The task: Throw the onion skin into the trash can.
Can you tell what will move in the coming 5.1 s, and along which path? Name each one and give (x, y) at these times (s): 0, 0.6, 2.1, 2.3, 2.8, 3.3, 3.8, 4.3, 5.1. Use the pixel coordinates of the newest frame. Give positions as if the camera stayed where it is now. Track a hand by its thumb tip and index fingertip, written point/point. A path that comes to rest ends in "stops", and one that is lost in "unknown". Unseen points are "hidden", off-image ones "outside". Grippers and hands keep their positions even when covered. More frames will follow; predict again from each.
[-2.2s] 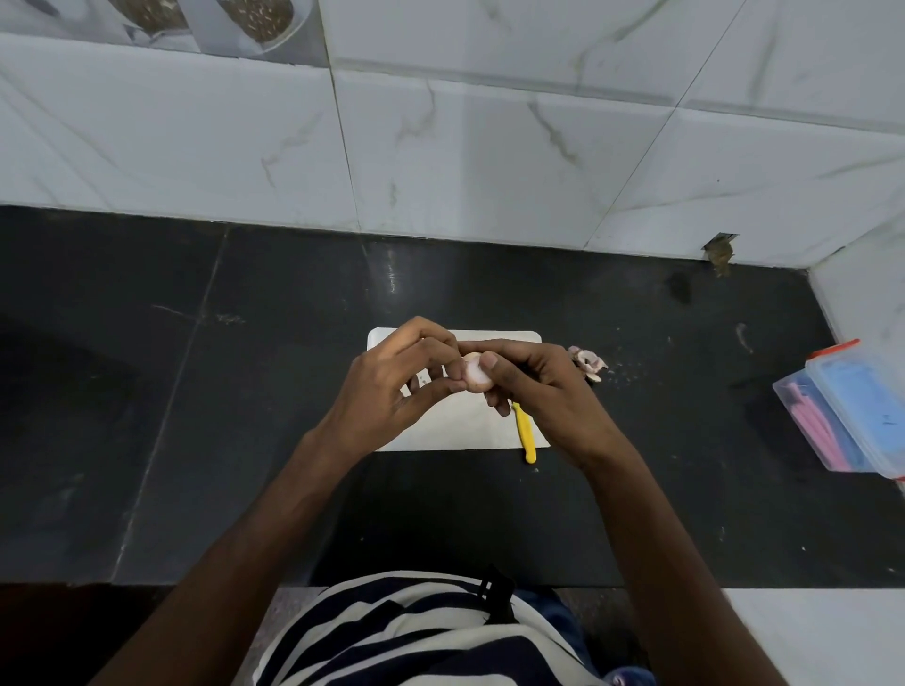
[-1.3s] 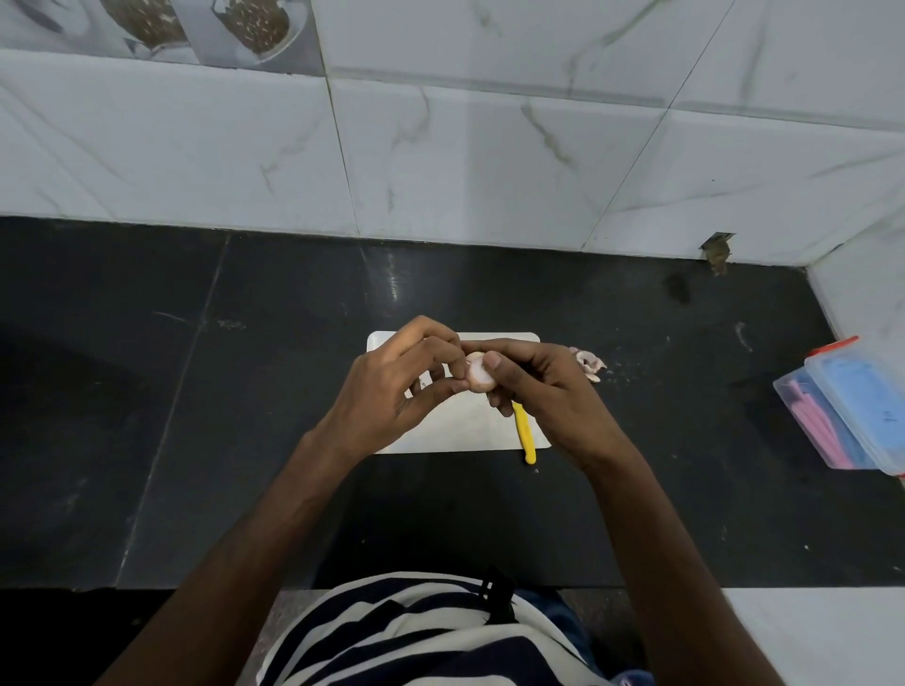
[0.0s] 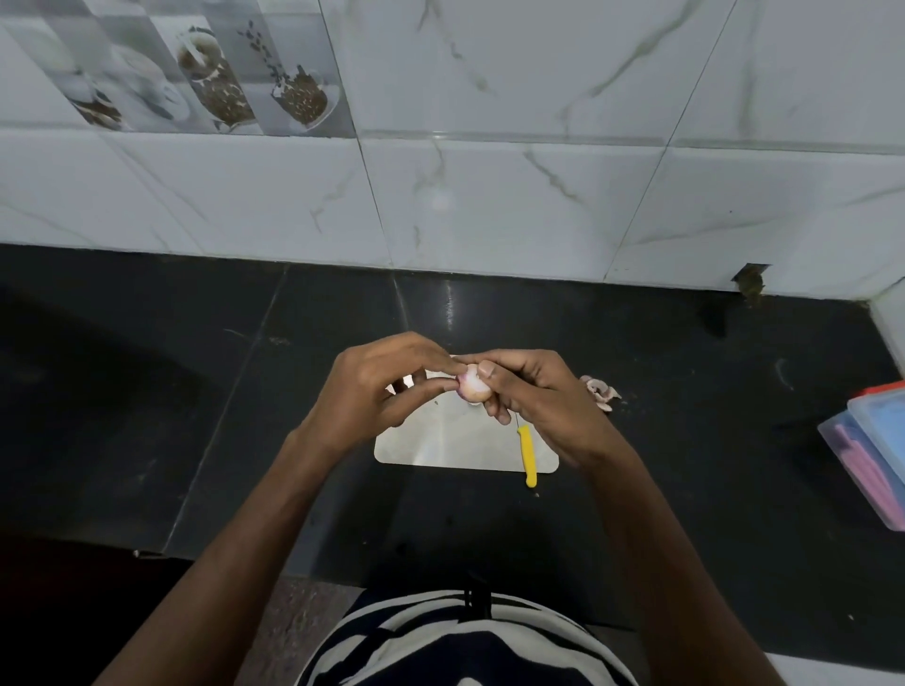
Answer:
small purple onion: (474, 383) (479, 387) (489, 366) (488, 368) (489, 364) (485, 368) (483, 374) (482, 373) (490, 409)
strip of onion skin: hidden hidden hidden hidden (466, 377) (458, 388) (440, 383) (440, 380) (442, 415)
left hand: (450, 374)/(453, 360) (454, 372)/(448, 363) (476, 376)/(465, 362) (471, 373)/(471, 349) (464, 375)/(468, 372) (473, 381)/(459, 350) (460, 374)/(450, 345) (455, 379)/(466, 355) (436, 407)/(445, 403)
right hand: (485, 365)/(457, 364) (487, 370)/(464, 376) (497, 355)/(483, 362) (496, 359)/(478, 362) (497, 359)/(481, 361) (490, 364)/(476, 361) (489, 369)/(474, 371) (491, 365)/(478, 369) (477, 423)/(482, 402)

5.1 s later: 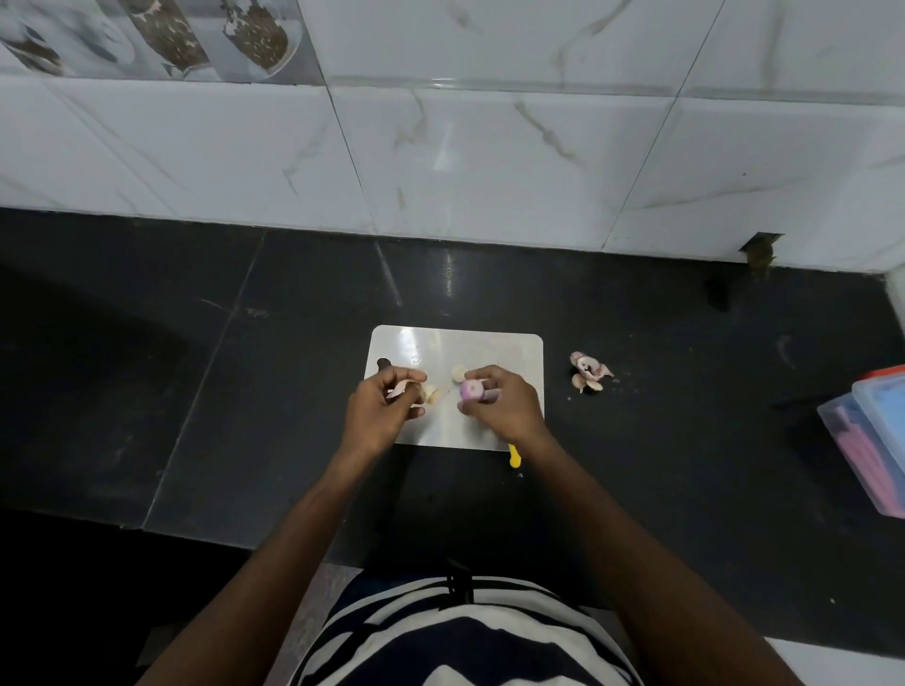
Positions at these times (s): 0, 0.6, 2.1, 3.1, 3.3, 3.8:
small purple onion: (472, 389) (444, 381) stops
strip of onion skin: (421, 395) (424, 397) (503, 387) (565, 421) (578, 427) hidden
pile of onion peels: (590, 372) (590, 372) (610, 364) (607, 417) (631, 470) (667, 568)
left hand: (416, 387)/(425, 382) (423, 394)/(424, 387) (508, 404)/(508, 372) (543, 421)/(567, 410) (571, 433)/(575, 420) (586, 438)/(581, 449)
right hand: (459, 403)/(466, 380) (456, 392)/(457, 375) (583, 379)/(621, 343) (599, 431)/(600, 432) (603, 463)/(605, 462) (678, 530)/(649, 522)

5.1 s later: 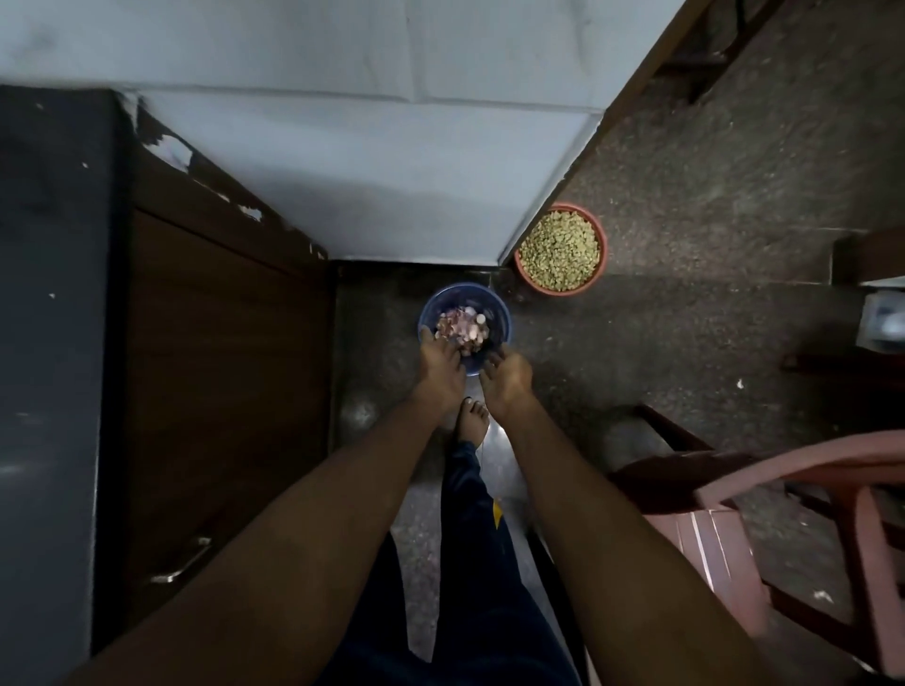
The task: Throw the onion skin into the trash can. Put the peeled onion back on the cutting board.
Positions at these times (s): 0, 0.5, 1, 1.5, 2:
left hand: (429, 325)/(452, 337) (445, 342)/(429, 312) (13, 399)/outside outside outside
right hand: (495, 350)/(486, 345) (475, 318)/(474, 321) outside outside outside

